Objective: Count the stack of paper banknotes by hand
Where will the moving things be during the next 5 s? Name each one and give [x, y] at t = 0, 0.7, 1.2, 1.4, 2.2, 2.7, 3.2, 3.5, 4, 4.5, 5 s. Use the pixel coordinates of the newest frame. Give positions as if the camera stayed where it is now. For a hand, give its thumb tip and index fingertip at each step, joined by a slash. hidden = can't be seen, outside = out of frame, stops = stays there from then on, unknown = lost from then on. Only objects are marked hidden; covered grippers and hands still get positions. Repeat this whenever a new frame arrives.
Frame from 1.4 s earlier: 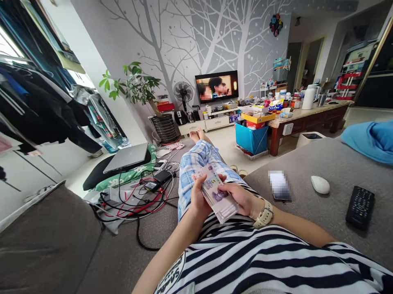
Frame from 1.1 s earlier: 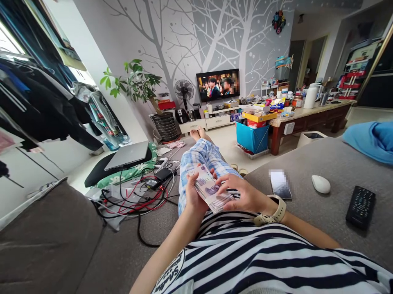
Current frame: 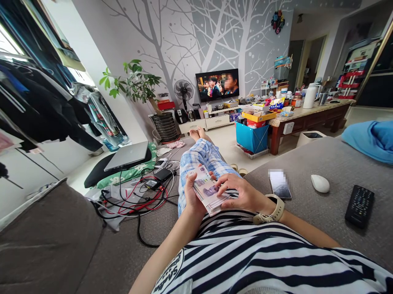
stack of paper banknotes: [209, 190] [210, 192] [211, 192] [211, 192] [212, 194] [212, 198] [212, 194] [214, 194] [216, 197] [219, 196] [230, 173]
left hand: [199, 173]/[201, 164] [200, 174]/[203, 166] [201, 175]/[203, 166] [201, 174]/[204, 166] [200, 175]/[200, 166] [197, 175]/[199, 175] [195, 177]/[198, 168] [202, 180]/[202, 164] [202, 180]/[205, 161] [203, 173]/[209, 159] [222, 171]/[230, 170]
right hand: [220, 210]/[218, 198] [221, 214]/[218, 200] [222, 224]/[216, 200] [221, 222]/[217, 198] [222, 223]/[215, 203] [222, 223]/[216, 203] [218, 189]/[215, 191] stops

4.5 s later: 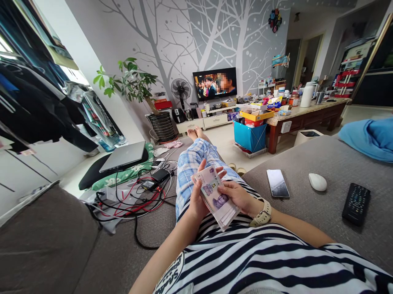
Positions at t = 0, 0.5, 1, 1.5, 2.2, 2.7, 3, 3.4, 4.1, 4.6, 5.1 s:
stack of paper banknotes: [216, 198] [226, 175] [228, 178] [232, 178] [225, 180] [223, 180] [223, 180] [224, 181] [222, 180] [222, 180] [225, 190]
left hand: [199, 176]/[205, 161] [219, 173]/[227, 171] [223, 178]/[231, 183] [229, 181]/[236, 185] [221, 180]/[226, 182] [217, 180]/[223, 180] [219, 181]/[222, 180] [217, 180]/[222, 178] [218, 179]/[224, 178] [220, 182]/[225, 178] [222, 182]/[224, 177]

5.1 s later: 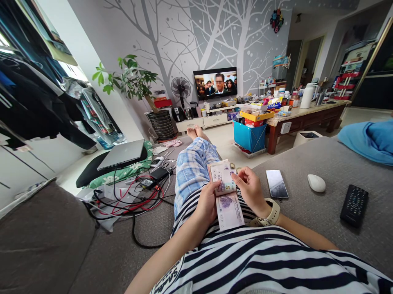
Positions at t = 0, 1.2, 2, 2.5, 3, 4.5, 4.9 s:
right hand: [233, 175]/[238, 181] [232, 178]/[232, 185] [234, 179]/[232, 192] [233, 172]/[225, 175] [231, 174]/[224, 176] [230, 179]/[230, 186] [231, 178]/[232, 187]

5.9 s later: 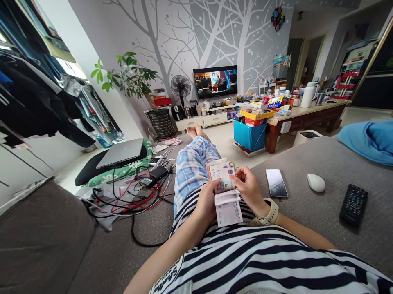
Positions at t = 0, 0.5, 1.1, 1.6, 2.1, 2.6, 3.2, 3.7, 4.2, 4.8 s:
right hand: [230, 175]/[236, 178] [233, 174]/[238, 184] [231, 177]/[232, 182] [233, 176]/[234, 183] [233, 175]/[234, 184] [237, 174]/[234, 186] [231, 174]/[235, 180] [232, 176]/[237, 186] stops

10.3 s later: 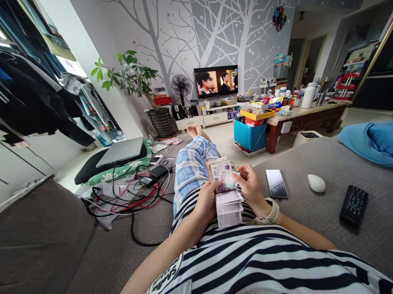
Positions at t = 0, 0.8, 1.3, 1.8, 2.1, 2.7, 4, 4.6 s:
stack of paper banknotes: [225, 189] [225, 188] [225, 188] [225, 189] [225, 188] [225, 188] [238, 183] [234, 183]
left hand: [224, 182]/[224, 177] [219, 177]/[225, 175] [221, 178]/[225, 176] [222, 177]/[226, 176] [222, 177]/[226, 175] [220, 177]/[226, 176] [236, 177]/[238, 175] unknown
right hand: [233, 174]/[237, 173] [232, 175]/[238, 185] [233, 175]/[233, 181] [234, 174]/[234, 181] [235, 174]/[234, 181] [236, 173]/[234, 184] [241, 168]/[238, 172] [232, 173]/[228, 167]

